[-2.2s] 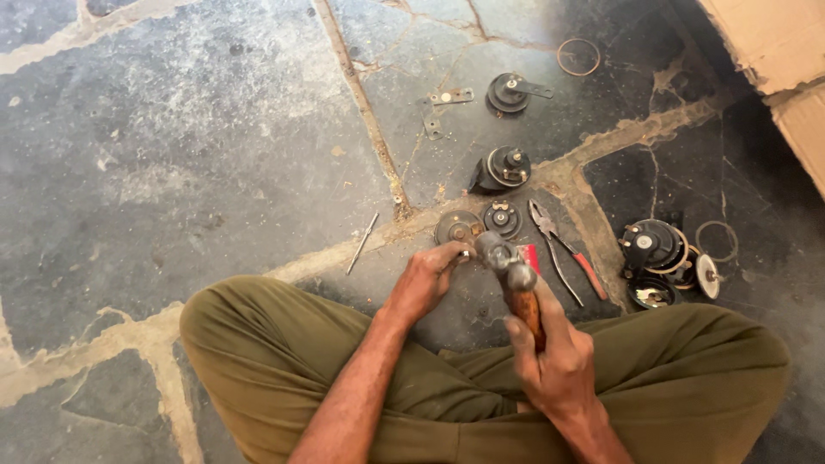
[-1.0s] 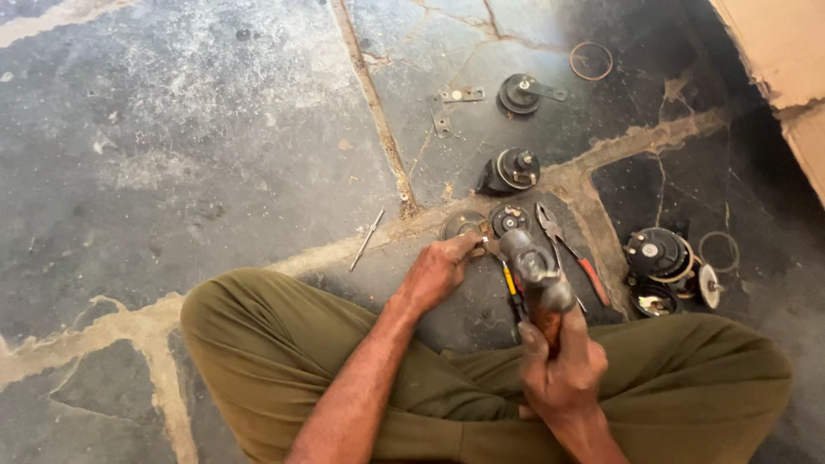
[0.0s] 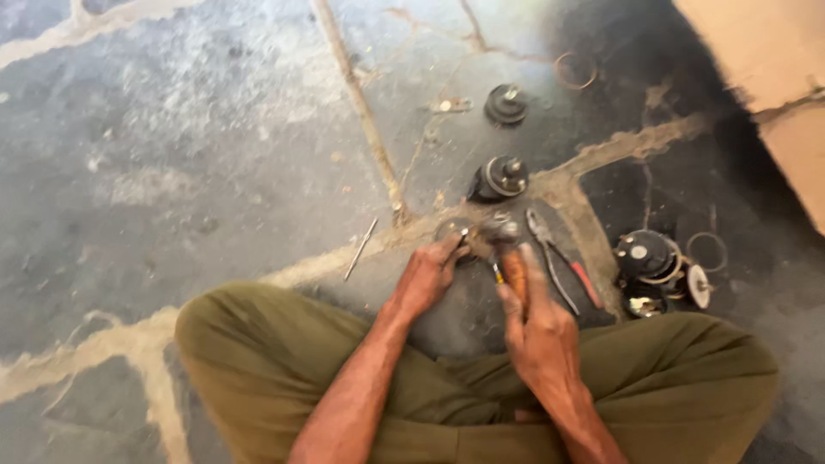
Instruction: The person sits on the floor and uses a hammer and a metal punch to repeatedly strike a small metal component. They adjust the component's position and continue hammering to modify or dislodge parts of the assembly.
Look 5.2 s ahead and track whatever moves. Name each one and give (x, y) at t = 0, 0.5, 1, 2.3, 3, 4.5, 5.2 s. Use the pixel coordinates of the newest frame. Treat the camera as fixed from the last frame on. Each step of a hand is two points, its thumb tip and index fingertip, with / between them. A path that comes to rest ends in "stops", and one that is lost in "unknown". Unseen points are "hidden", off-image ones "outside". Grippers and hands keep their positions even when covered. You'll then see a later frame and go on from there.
ball-peen hammer with wooden handle: (514, 273) (518, 273) (499, 283) (531, 270) (562, 275) (553, 278) (510, 292)
thin metal punch: (464, 233) (470, 237) hidden hidden (479, 243) (465, 250) hidden
right hand: (503, 288)/(526, 247) (509, 290)/(531, 251) (494, 299)/(515, 253) (514, 290)/(542, 247) (552, 276)/(553, 253) (541, 284)/(550, 257) (501, 302)/(524, 255)

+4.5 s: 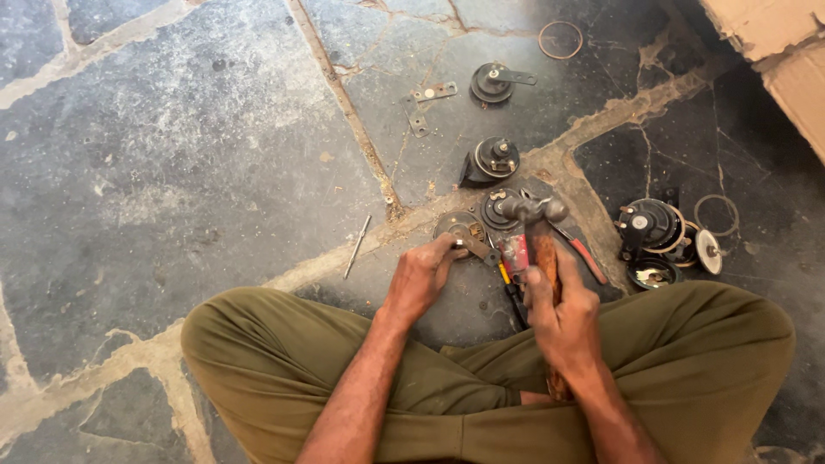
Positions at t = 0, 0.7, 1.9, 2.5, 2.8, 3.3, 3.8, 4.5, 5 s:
ball-peen hammer with wooden handle: (545, 264) (501, 282) (497, 264) (533, 284) (512, 255) (548, 272) (563, 256) (563, 276) (573, 271)
right hand: (532, 272)/(542, 242) (493, 293)/(512, 243) (494, 277)/(511, 229) (505, 282)/(537, 238) (504, 269)/(520, 235) (541, 255)/(534, 265) (551, 241)/(548, 231) (564, 248)/(557, 255) (583, 253)/(568, 252)

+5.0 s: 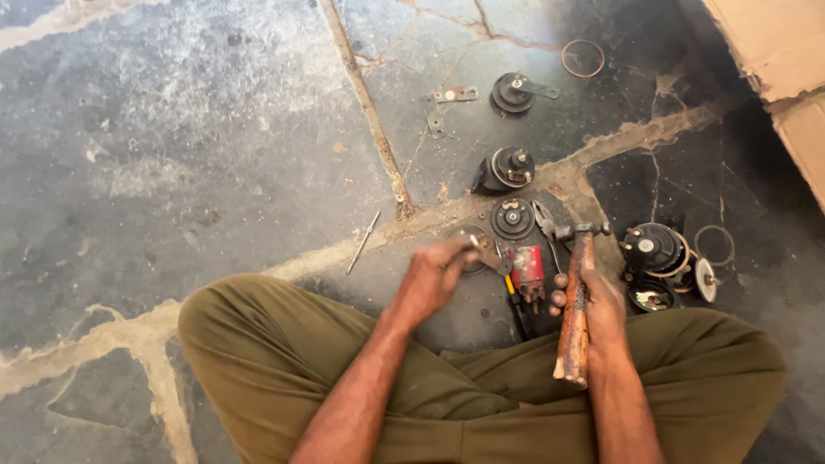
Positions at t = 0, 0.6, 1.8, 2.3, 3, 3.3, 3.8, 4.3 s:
ball-peen hammer with wooden handle: (576, 286) (576, 291) (580, 284) (552, 283) (540, 301) (553, 307) (519, 281) (530, 274)
thin metal punch: (473, 241) (483, 244) (489, 257) (477, 248) (490, 245) (494, 248) (493, 242) (494, 238)
rusty round horn with bracket: (467, 247) (473, 254) (480, 222) stops
left hand: (474, 260)/(477, 248) (475, 257)/(484, 244) (478, 261)/(492, 250) (472, 254)/(484, 245) (469, 250)/(488, 243) (473, 249)/(490, 245) (470, 248)/(498, 237) (480, 244)/(497, 234)
right hand: (589, 270)/(573, 267) (587, 265)/(570, 265) (578, 268)/(566, 258) (538, 300)/(552, 265) (516, 312)/(542, 265) (522, 317)/(559, 279) (522, 302)/(542, 263) (523, 292)/(553, 253)

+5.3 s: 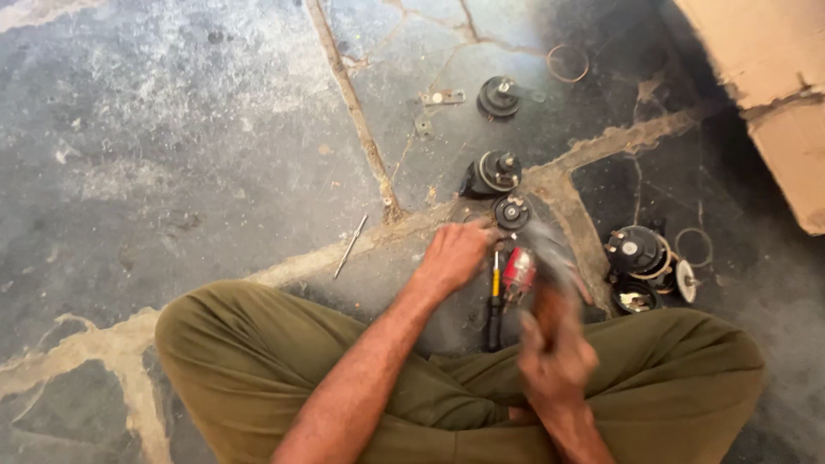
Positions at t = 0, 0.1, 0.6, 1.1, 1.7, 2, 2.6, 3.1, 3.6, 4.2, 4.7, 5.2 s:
ball-peen hammer with wooden handle: (549, 303) (523, 281) (598, 285) (602, 289) (584, 286) (552, 285) (537, 285) (533, 278) (594, 287) (526, 267) (579, 271) (536, 262)
thin metal punch: hidden hidden (467, 205) (493, 252) (509, 243) (506, 236) (508, 236) (497, 225) (497, 223) (489, 220) (487, 215) (487, 211)
left hand: (480, 246)/(491, 241) (484, 243)/(491, 240) (480, 229)/(480, 218) (494, 251)/(504, 241) (503, 248)/(503, 236) (505, 241)/(503, 225) (504, 238)/(504, 225) (503, 233)/(501, 221) (498, 234)/(494, 224) (492, 230)/(493, 221) (488, 234)/(486, 222) (482, 229)/(483, 222)
right hand: (520, 309)/(553, 271) (517, 294)/(542, 252) (587, 294)/(592, 272) (593, 291)/(594, 266) (571, 297)/(581, 267) (543, 302)/(568, 270) (533, 301)/(557, 269) (531, 296)/(554, 263) (561, 289)/(594, 254) (521, 285)/(548, 250) (553, 283)/(584, 249) (519, 274)/(545, 232)

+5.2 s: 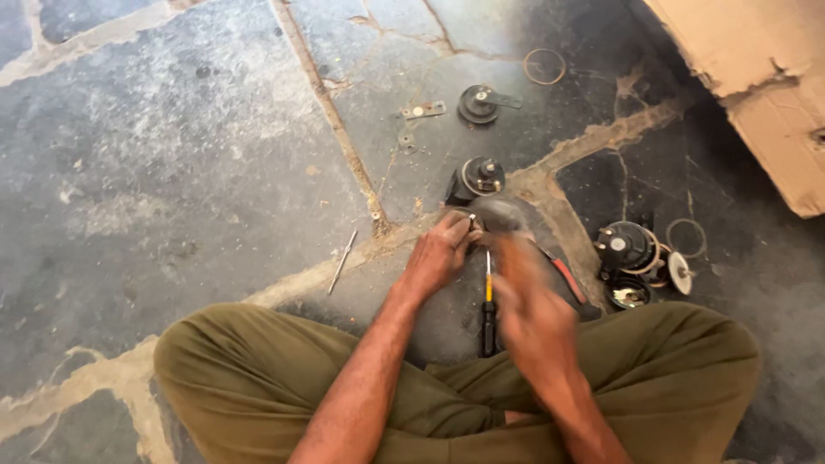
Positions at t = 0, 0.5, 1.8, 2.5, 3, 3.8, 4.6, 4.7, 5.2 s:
ball-peen hammer with wooden handle: (513, 264) (572, 276) (541, 280) (506, 272) (540, 270) (525, 284) (531, 268) (491, 264) (502, 269)
thin metal punch: (472, 218) (460, 232) (477, 236) (464, 232) (468, 228) (460, 224) (465, 225) (456, 227) (465, 228)
right hand: (498, 277)/(519, 234) (564, 275)/(570, 249) (528, 302)/(552, 263) (504, 288)/(524, 249) (518, 284)/(545, 240) (509, 292)/(540, 250) (507, 275)/(523, 230) (489, 269)/(500, 227) (493, 275)/(514, 235)

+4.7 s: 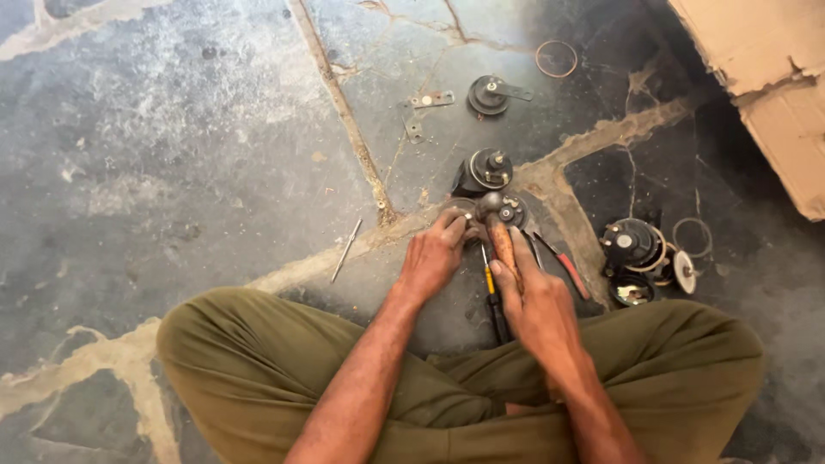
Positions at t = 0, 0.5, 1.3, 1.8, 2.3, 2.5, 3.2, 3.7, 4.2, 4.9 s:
ball-peen hammer with wooden handle: (505, 255) (517, 261) (559, 280) (558, 265) (535, 258) stops
thin metal punch: (467, 217) (476, 218) (454, 237) hidden hidden hidden (431, 310) (435, 294) (431, 301) (431, 301)
rusty round horn with bracket: (458, 218) (459, 219) (454, 234) (452, 239) (447, 236) (450, 240) (449, 242) (443, 241) (448, 239) (450, 238)
left hand: (473, 231)/(472, 222) (470, 233)/(471, 223) (459, 250)/(454, 240) (431, 243)/(434, 213) (454, 248)/(448, 218) (455, 247)/(449, 215) (456, 242)/(439, 216) (450, 250)/(423, 221) (433, 237)/(430, 210) (422, 231)/(428, 208)
right hand: (502, 260)/(515, 219) (505, 267)/(529, 227) (561, 259)/(545, 259) (541, 255)/(572, 226) (460, 255)/(459, 232) (475, 275)/(463, 255) (442, 343)/(457, 311) (452, 319)/(459, 299) (464, 318)/(457, 306) (461, 318)/(458, 308)

